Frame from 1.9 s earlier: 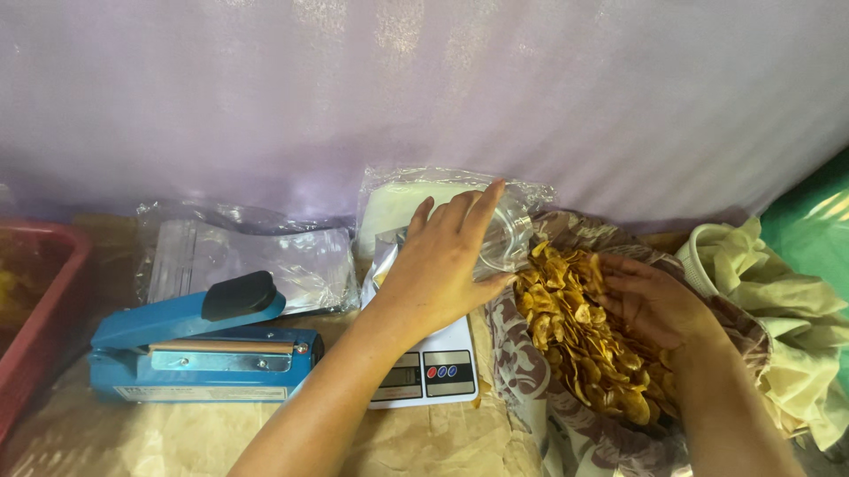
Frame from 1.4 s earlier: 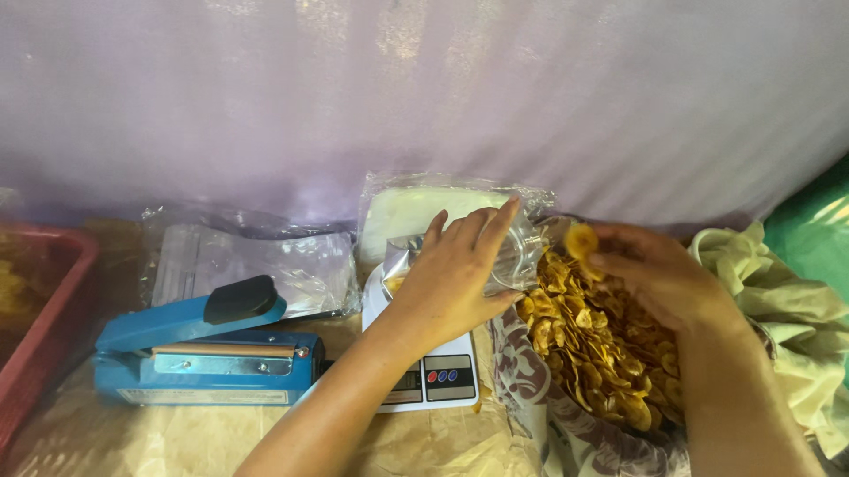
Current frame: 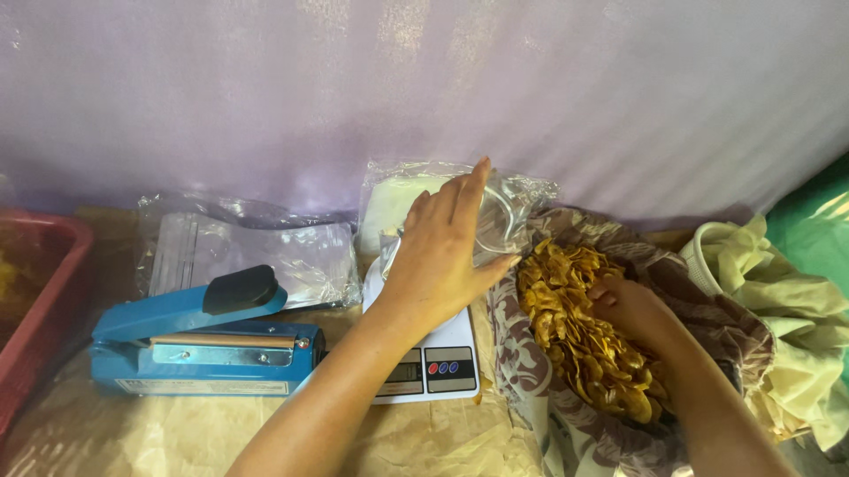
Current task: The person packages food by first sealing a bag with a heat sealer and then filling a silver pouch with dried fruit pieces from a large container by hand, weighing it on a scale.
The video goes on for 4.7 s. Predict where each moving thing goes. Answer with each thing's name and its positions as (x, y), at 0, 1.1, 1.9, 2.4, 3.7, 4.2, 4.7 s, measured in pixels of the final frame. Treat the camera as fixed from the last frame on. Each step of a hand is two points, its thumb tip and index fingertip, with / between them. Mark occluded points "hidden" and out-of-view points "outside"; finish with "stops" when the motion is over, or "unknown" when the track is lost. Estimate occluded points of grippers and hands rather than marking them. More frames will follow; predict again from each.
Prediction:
silver pouch: (480, 228) (470, 215) (478, 159) (470, 177) (510, 229) (499, 229) (469, 196)
left hand: (513, 260)/(480, 156) (505, 255)/(465, 145) (523, 210)/(472, 78) (503, 225)/(454, 99) (546, 275)/(524, 159) (534, 266)/(508, 170) (499, 230)/(459, 130)
right hand: (587, 311)/(592, 296) (602, 326)/(590, 306) (608, 263)/(597, 253) (617, 263)/(611, 258) (625, 266)/(626, 256) (585, 212)/(578, 182) (587, 320)/(578, 300)

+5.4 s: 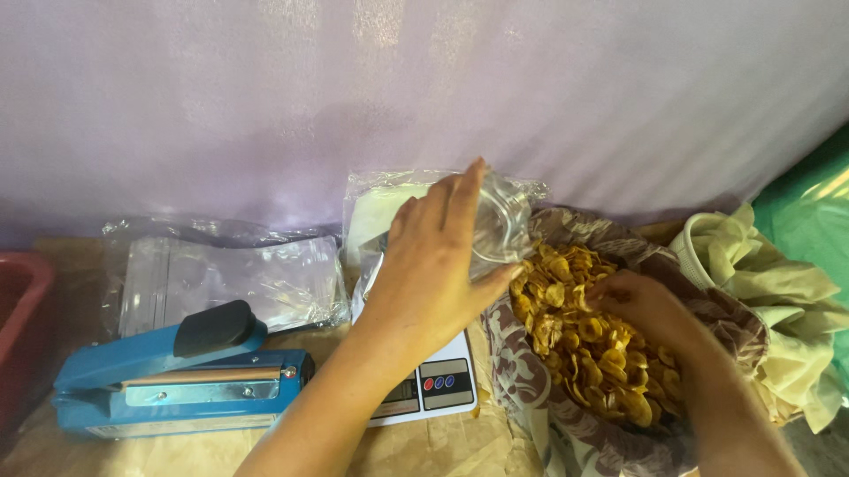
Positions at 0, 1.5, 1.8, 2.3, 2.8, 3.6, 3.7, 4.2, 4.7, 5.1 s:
silver pouch: (480, 228) (491, 236) (489, 235) (493, 252) (497, 240) (503, 247) (502, 246) (510, 256) (494, 233) (497, 252)
left hand: (517, 275)/(473, 161) (521, 275)/(485, 171) (520, 276)/(484, 170) (521, 286)/(493, 186) (520, 280)/(490, 183) (527, 290)/(498, 191) (528, 289)/(499, 191) (533, 296)/(512, 199) (523, 274)/(486, 177) (530, 286)/(497, 191)
right hand: (591, 303)/(584, 297) (597, 295)/(592, 287) (591, 299)/(586, 283) (605, 245)/(601, 232) (591, 271)/(591, 260) (586, 312)/(590, 296) (579, 334)/(583, 311) (587, 228)/(587, 212) (554, 350)/(550, 323) (587, 304)/(578, 293)

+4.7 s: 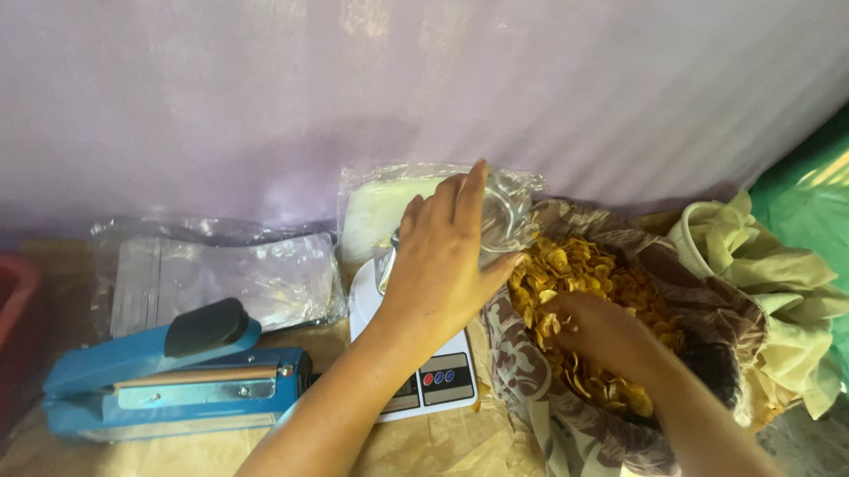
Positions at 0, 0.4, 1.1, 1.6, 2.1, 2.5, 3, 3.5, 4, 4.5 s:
silver pouch: (486, 220) (489, 240) (463, 196) (468, 195) (471, 197) (468, 201) (467, 200) (495, 241) (495, 253) (497, 232)
left hand: (515, 261)/(475, 163) (523, 273)/(488, 177) (502, 232)/(450, 138) (506, 232)/(451, 135) (503, 236)/(457, 139) (501, 235)/(453, 141) (501, 236)/(451, 139) (526, 276)/(497, 181) (524, 290)/(506, 192) (524, 271)/(493, 177)
right hand: (549, 337)/(545, 310) (581, 290)/(572, 280) (594, 305)/(615, 260) (567, 313)/(568, 275) (604, 391)/(599, 341) (616, 289)/(612, 279) (617, 303)/(622, 290) (606, 308)/(608, 298) (608, 250)/(604, 240) (585, 264)/(590, 249)

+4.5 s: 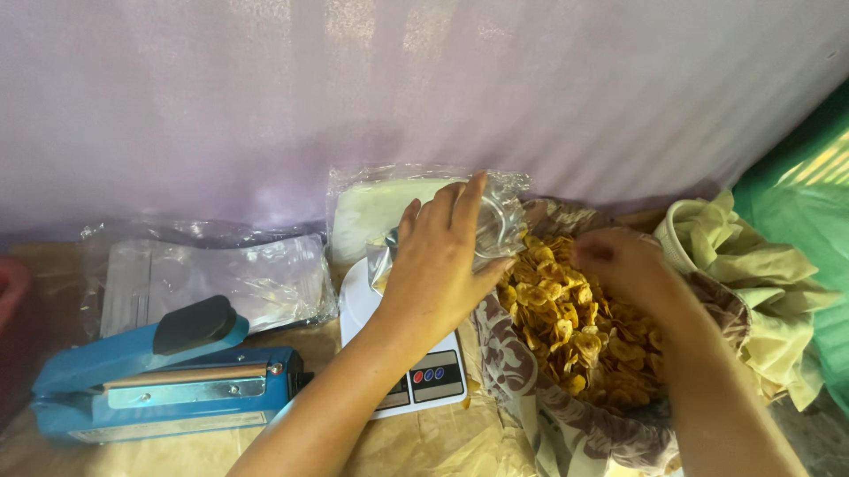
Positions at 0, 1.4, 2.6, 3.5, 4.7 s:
silver pouch: (480, 228) (459, 217) (469, 229) (462, 222) (458, 219)
left hand: (507, 266)/(475, 174) (495, 246)/(451, 156) (500, 257)/(462, 171) (495, 253)/(456, 164) (494, 249)/(450, 165)
right hand: (570, 260)/(575, 246) (559, 285)/(556, 264) (573, 201)/(563, 196) (551, 278)/(560, 265) (539, 307)/(538, 292)

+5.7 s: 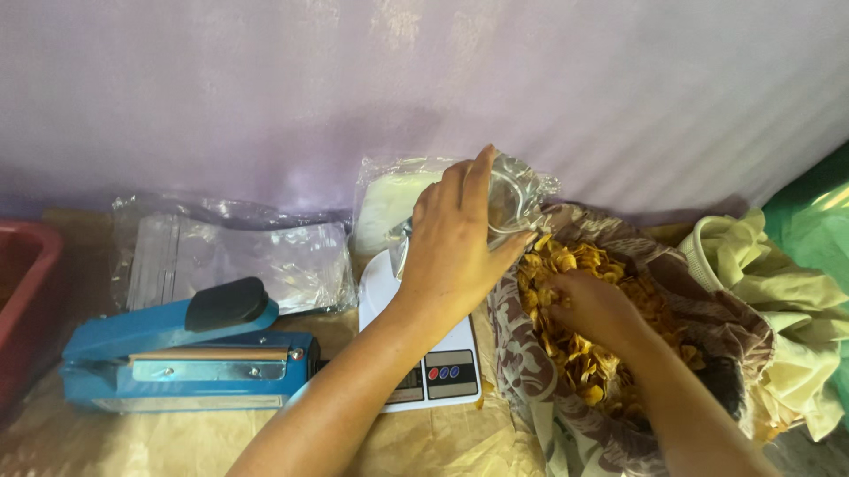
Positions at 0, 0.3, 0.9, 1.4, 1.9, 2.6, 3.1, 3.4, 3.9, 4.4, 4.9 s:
silver pouch: (491, 204) (496, 219) (488, 201) (496, 209) (507, 228) (505, 226) (503, 233) (492, 207) stops
left hand: (524, 238)/(484, 146) (527, 249)/(492, 158) (524, 241)/(483, 147) (526, 244)/(491, 151) (534, 262)/(507, 173) (538, 262)/(507, 169) (535, 266)/(508, 177) (519, 243)/(487, 153) (523, 247)/(491, 156) stops
right hand: (546, 308)/(543, 284) (583, 246)/(581, 232) (561, 302)/(563, 277) (615, 295)/(601, 272) (559, 200)/(546, 160) (609, 300)/(607, 275) (572, 218)/(566, 194) (569, 389)/(535, 344) (585, 362)/(557, 318) (603, 289)/(595, 269) (588, 302)/(579, 281)

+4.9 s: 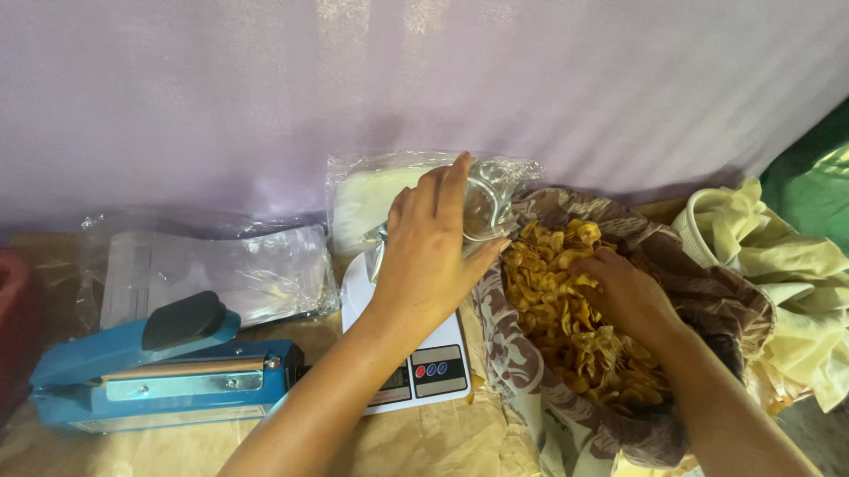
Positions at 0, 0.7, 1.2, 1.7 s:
silver pouch: (468, 207) (481, 227) (478, 227) (484, 233)
left hand: (501, 245)/(459, 153) (518, 261)/(480, 167) (515, 260)/(477, 165) (518, 266)/(485, 173)
right hand: (579, 290)/(569, 270) (566, 217)/(558, 199) (578, 281)/(579, 276) (565, 208)/(559, 201)

